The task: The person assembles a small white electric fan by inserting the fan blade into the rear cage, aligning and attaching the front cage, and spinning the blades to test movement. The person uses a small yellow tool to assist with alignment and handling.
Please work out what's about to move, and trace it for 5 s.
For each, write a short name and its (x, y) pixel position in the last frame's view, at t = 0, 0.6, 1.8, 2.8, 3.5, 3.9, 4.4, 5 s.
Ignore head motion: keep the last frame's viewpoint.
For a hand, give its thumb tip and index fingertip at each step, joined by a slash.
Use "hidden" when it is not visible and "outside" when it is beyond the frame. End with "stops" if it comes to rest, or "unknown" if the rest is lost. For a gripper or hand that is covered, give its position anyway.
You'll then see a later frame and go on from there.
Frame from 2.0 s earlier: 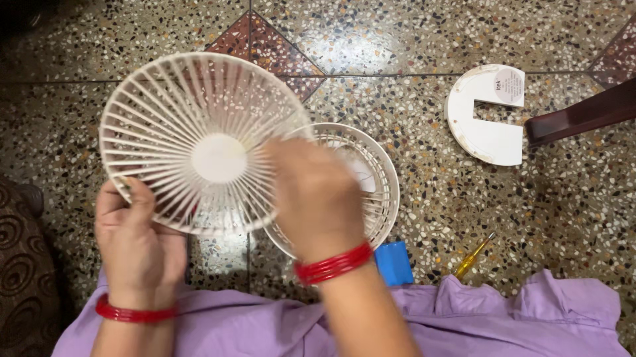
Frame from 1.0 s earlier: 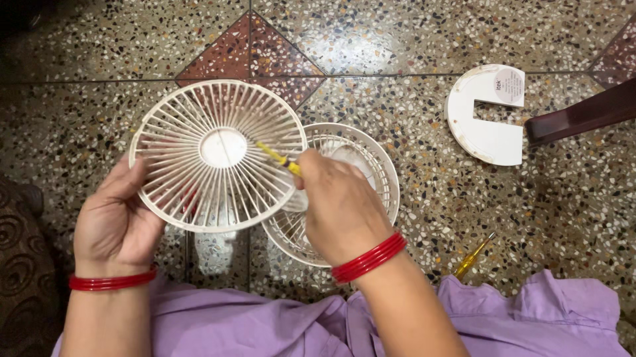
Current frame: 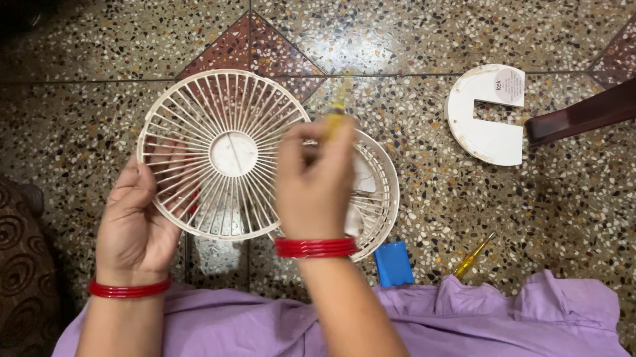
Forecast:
white round front fan grille: (233, 154) (247, 164) (239, 167) (190, 149) (179, 149) stops
small thin yellow screwdriver: (337, 112) (227, 194) (355, 144) (384, 190) (311, 237) (379, 186) (370, 196) (381, 197)
white three-blade fan propeller: (358, 188) (358, 188) (358, 188) (358, 188) (327, 194) stops
left hand: (143, 166)/(158, 139) (160, 179)/(162, 149) (164, 161)/(179, 143) (131, 184)/(148, 165) (120, 190)/(138, 172) (124, 182)/(139, 166) stops
right hand: (291, 131)/(303, 129) (218, 211)/(244, 171) (322, 160)/(337, 163) (381, 199)/(386, 184) (324, 237)/(315, 228) (389, 194)/(384, 186) (377, 197)/(378, 187) (377, 197)/(386, 190)

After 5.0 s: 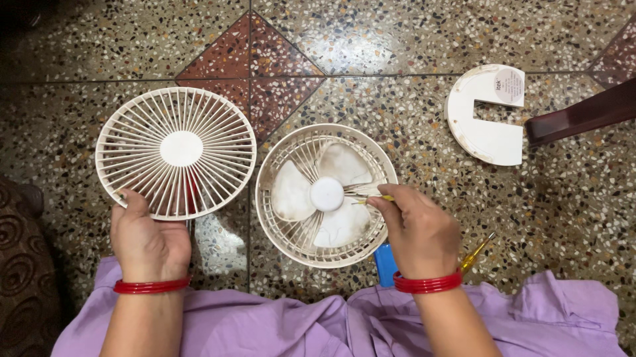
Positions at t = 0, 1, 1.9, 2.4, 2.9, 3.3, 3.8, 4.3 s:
small thin yellow screwdriver: (381, 198) (362, 188) (373, 185) (360, 197) (379, 186) (381, 195) (397, 194) (378, 192)
right hand: (376, 198)/(385, 191) (368, 214)/(359, 201) (380, 197)/(380, 188) (370, 211)/(363, 202) (383, 198)/(385, 189) (383, 201)/(385, 194) (397, 201)/(398, 196) (382, 205)/(382, 199)

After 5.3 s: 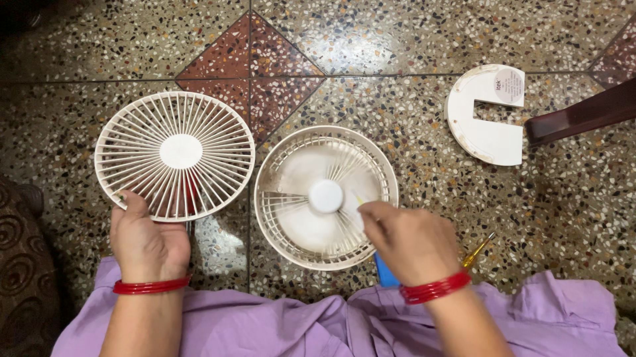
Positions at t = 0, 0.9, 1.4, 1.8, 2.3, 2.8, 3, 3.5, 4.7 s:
small thin yellow screwdriver: (361, 201) (391, 192) (375, 190) (344, 178) (359, 193) (328, 177) (339, 241) (367, 187) (365, 179)
right hand: (363, 219)/(360, 211) (389, 198)/(391, 188) (378, 201)/(381, 191) (352, 199)/(349, 183) (366, 209)/(365, 200) (348, 198)/(335, 181) (362, 233)/(358, 237) (373, 196)/(375, 193) (372, 194)/(370, 181)

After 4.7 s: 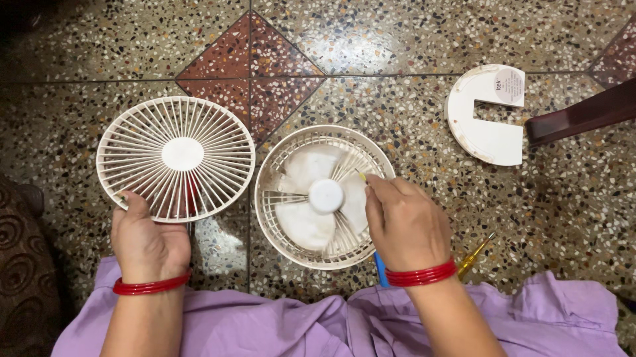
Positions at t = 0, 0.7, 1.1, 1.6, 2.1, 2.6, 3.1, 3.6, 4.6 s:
small thin yellow screwdriver: (365, 178) (350, 209) (350, 217) (340, 237) (393, 155) (399, 165) (355, 189) (336, 244) hidden
right hand: (371, 193)/(369, 181) (358, 220)/(362, 221) (353, 226)/(358, 226) (337, 237)/(338, 233) (395, 166)/(400, 157) (402, 174)/(404, 162) (364, 200)/(362, 188) (343, 247)/(347, 246) (363, 215)/(363, 217)

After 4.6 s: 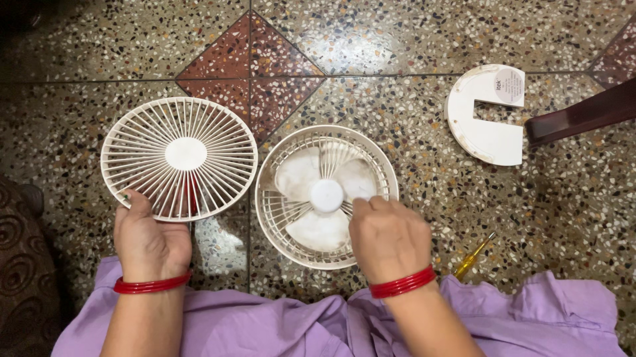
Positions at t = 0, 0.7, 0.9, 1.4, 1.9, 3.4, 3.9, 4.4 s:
white round front fan grille: (185, 156) (184, 155) (188, 154) (186, 154) (186, 154) (329, 198) stops
small thin yellow screwdriver: hidden (349, 176) (353, 180) (370, 180) (374, 200) hidden hidden hidden
left hand: (126, 185)/(142, 171) (128, 185)/(143, 169) (131, 185)/(143, 171) (130, 185)/(142, 169) (129, 187)/(142, 170) (260, 207)/(257, 175) (262, 210)/(253, 170) (277, 191)/(263, 153)
right hand: (363, 215)/(363, 216) (362, 200)/(352, 180) (369, 208)/(356, 185) (380, 206)/(372, 189) (369, 207)/(368, 188) (399, 192)/(401, 185) (396, 198)/(398, 190) (373, 162)/(362, 137)

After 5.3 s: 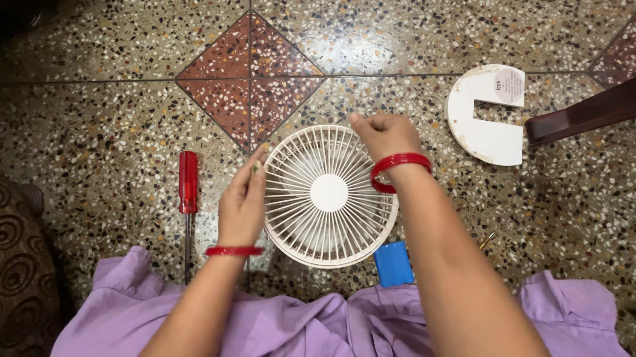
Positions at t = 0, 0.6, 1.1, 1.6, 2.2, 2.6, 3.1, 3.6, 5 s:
white round front fan grille: (329, 192) (328, 196) (326, 197) (326, 196) (325, 203) (300, 219) (322, 258) (315, 259) (311, 224)
small thin yellow screwdriver: hidden hidden hidden (418, 210) (411, 205) (405, 201) hidden hidden hidden
white fan body with rear cage: (328, 198) (328, 200) (326, 201) (326, 201) (324, 204) (305, 193) (317, 197) (314, 197) (296, 183)
white three-blade fan propeller: (328, 196) (328, 196) (328, 196) (328, 196) (325, 203) (302, 210) hidden hidden (306, 201)
left hand: (261, 172)/(261, 152) (268, 161)/(276, 163) (267, 182)/(262, 160) (265, 169)/(270, 164) (236, 181)/(261, 162) (203, 204)/(236, 170) (300, 259)/(259, 179) (300, 253)/(274, 187) (231, 191)/(241, 167)
right hand: (349, 118)/(358, 134) (341, 129)/(353, 141) (377, 152)/(378, 147) (389, 199)/(392, 199) (392, 202)/(380, 216) (396, 198)/(392, 169) (350, 257)/(359, 176) (320, 259)/(352, 186) (312, 231)/(351, 155)

